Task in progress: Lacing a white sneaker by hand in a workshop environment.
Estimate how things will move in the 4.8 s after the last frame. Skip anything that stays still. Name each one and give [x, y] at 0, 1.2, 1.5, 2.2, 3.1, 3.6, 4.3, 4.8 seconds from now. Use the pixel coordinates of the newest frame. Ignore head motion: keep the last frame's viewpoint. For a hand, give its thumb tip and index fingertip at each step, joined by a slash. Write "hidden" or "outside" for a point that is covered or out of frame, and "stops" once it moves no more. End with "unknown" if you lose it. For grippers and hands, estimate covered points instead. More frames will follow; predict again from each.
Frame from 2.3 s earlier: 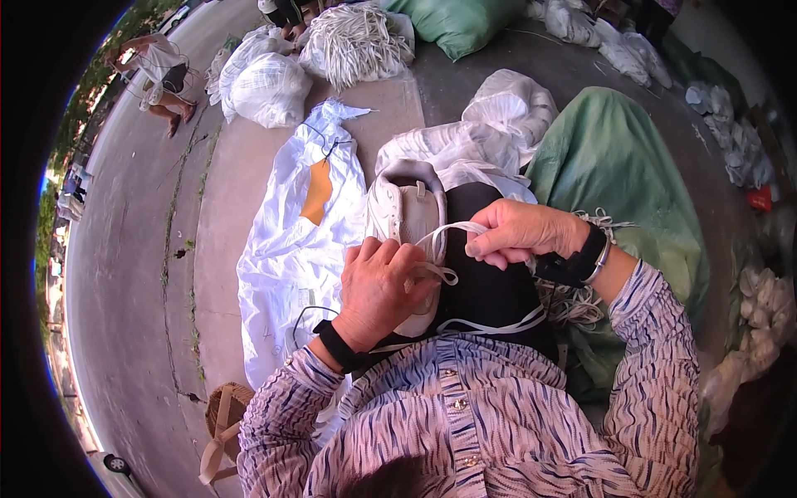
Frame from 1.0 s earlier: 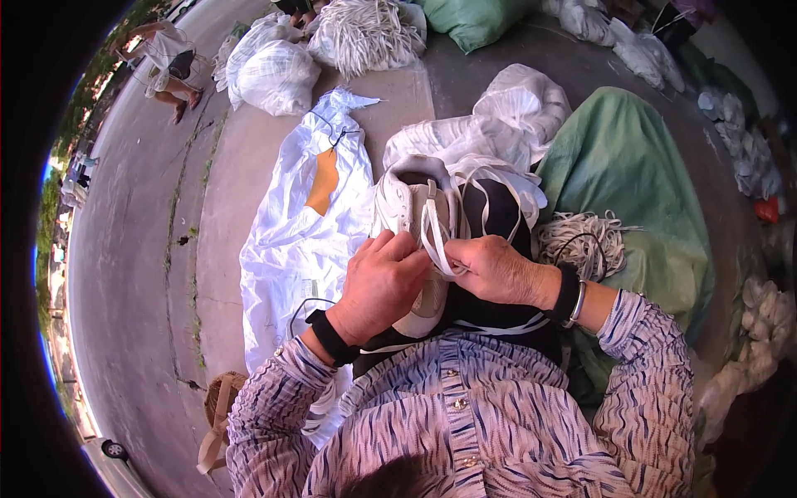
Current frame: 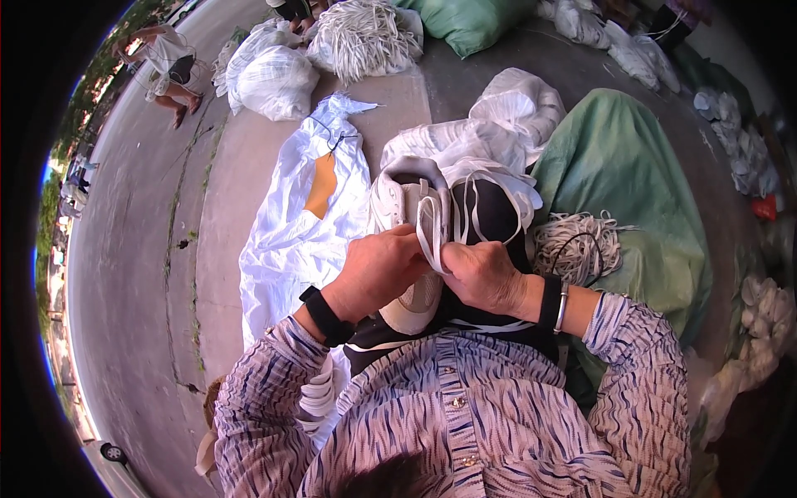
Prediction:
flat white shoelace: [432, 244] [408, 189] [435, 199] [412, 246] [404, 265] [410, 258] [410, 255] [416, 253]
left hand: [425, 265]/[423, 256] [409, 310]/[423, 292] [399, 246]/[406, 233] [228, 203]/[231, 204] [121, 269]/[131, 270] [139, 258]/[150, 265] [158, 256]/[164, 264] [346, 260]/[346, 251]
right hand: [442, 270]/[448, 260] [410, 99]/[432, 119] [454, 117]/[486, 116] [601, 200]/[604, 221] [482, 233]/[471, 235] [499, 237]/[496, 247] [516, 227]/[515, 224] [464, 246]/[467, 244]

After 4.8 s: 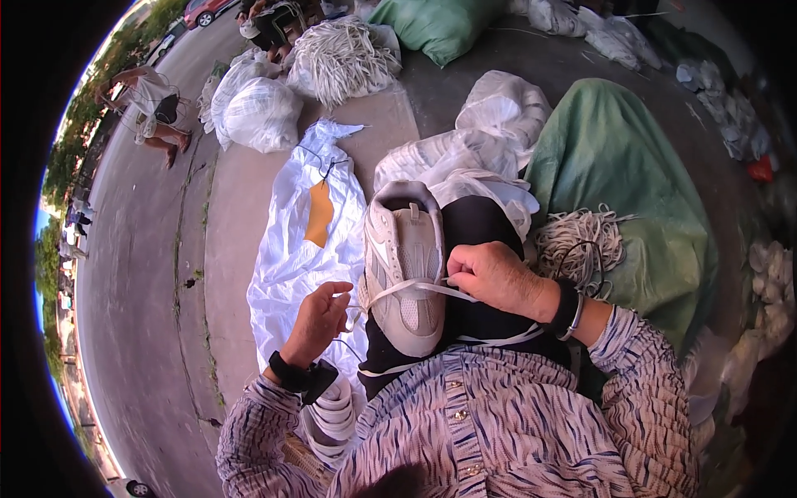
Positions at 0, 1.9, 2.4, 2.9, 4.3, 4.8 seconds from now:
white sneaker: [406, 266] [388, 268] [393, 263] [394, 264] [399, 263] [405, 269]
flat white shoelace: [411, 285] [399, 288] [405, 284] [405, 284] [390, 281] [398, 284]
left hand: [347, 298]/[347, 288] [375, 289]/[370, 253] [363, 285]/[350, 253] [375, 290]/[388, 289] [389, 285]/[378, 271] [390, 289]/[387, 262]
right hand: [454, 275]/[457, 272] [451, 116]/[444, 127] [427, 240]/[417, 239] [425, 255]/[415, 257] [400, 272]/[393, 269] [404, 278]/[393, 274]

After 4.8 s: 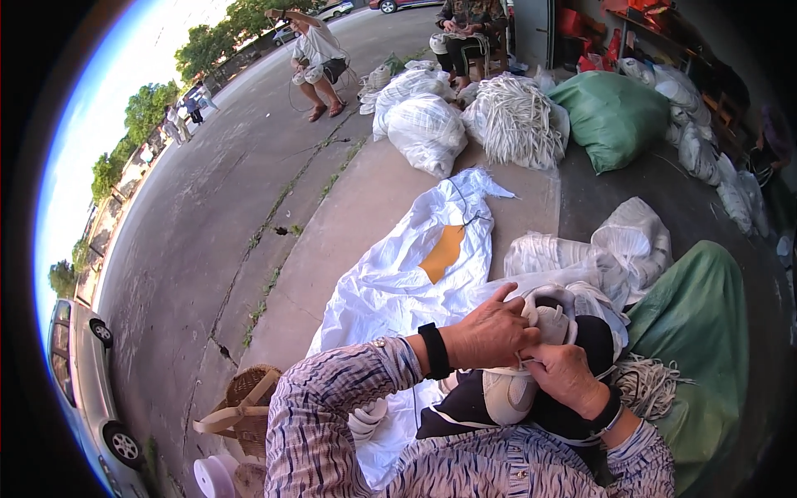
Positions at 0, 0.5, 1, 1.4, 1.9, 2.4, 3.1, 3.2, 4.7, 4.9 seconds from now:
flat white shoelace: [523, 362] [541, 364] [556, 363] [525, 357] [565, 370] [545, 365] [539, 359] [538, 360] [551, 364] [541, 361]
left hand: [514, 363]/[525, 342] [525, 352]/[521, 339] [552, 298]/[556, 314] [343, 246]/[351, 257] [536, 362]/[564, 361] [523, 355]/[530, 355] [505, 356]/[504, 349] [503, 356]/[500, 349] [385, 245]/[410, 261] [352, 219]/[371, 207]
right hand: [530, 360]/[523, 353] [622, 286]/[622, 286] [642, 314]/[631, 314] [724, 369]/[724, 374] [579, 358]/[577, 355] [567, 366]/[570, 365] [608, 365]/[612, 361] [593, 369]/[596, 367] [564, 394]/[571, 404] [621, 385]/[612, 405]

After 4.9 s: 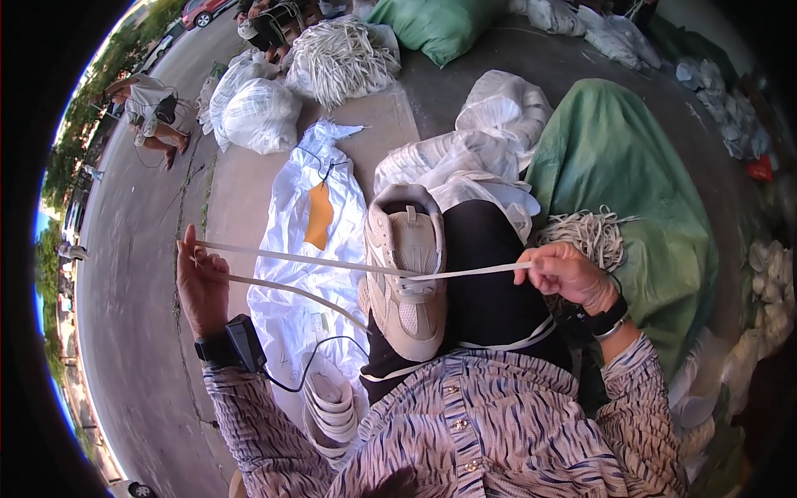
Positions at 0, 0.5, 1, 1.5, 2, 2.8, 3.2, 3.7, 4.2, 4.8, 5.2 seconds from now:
white sneaker: [407, 271] [407, 271] [407, 271] [407, 271] [407, 271] [409, 268] [406, 272] [411, 273] [407, 272] [408, 255] [408, 255]
flat white shoelace: [413, 278] [414, 277] [412, 278] [417, 284] [407, 284] [416, 279] [412, 281] [419, 283] [419, 285] [399, 274] [402, 266]
left hand: [181, 245]/[193, 224] [127, 307]/[127, 301] [259, 283]/[271, 293] [321, 265]/[329, 267] [160, 338]/[159, 334] [374, 269]/[385, 273] [383, 278]/[391, 293] [397, 278]/[391, 265] [397, 285]/[396, 270] [392, 236]/[397, 236] [411, 238]/[420, 220]
right hand: [536, 258]/[539, 284] [687, 258]/[682, 253] [601, 200]/[591, 198] [689, 273]/[688, 266] [494, 243]/[490, 241] [450, 271]/[460, 264] [455, 274]/[455, 275] [454, 268]/[451, 264] [445, 267]/[449, 260] [400, 254]/[399, 247] [391, 212]/[390, 216]

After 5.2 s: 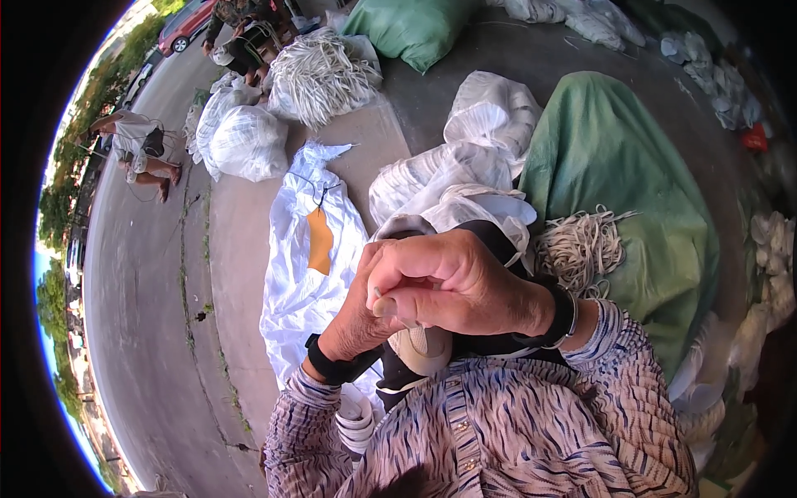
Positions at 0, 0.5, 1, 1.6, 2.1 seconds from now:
white sneaker: [415, 311] [415, 311] [410, 294] [406, 299] [406, 302]
flat white shoelace: [405, 319] [414, 293] stops
left hand: [410, 288]/[417, 264] [185, 300]/[193, 284] [387, 281]/[389, 287] [377, 301]/[373, 304] [271, 268]/[277, 262]
right hand: [389, 282]/[388, 284] [665, 184]/[660, 178] [479, 240]/[480, 244] [442, 314]/[436, 299] [457, 303]/[453, 296]

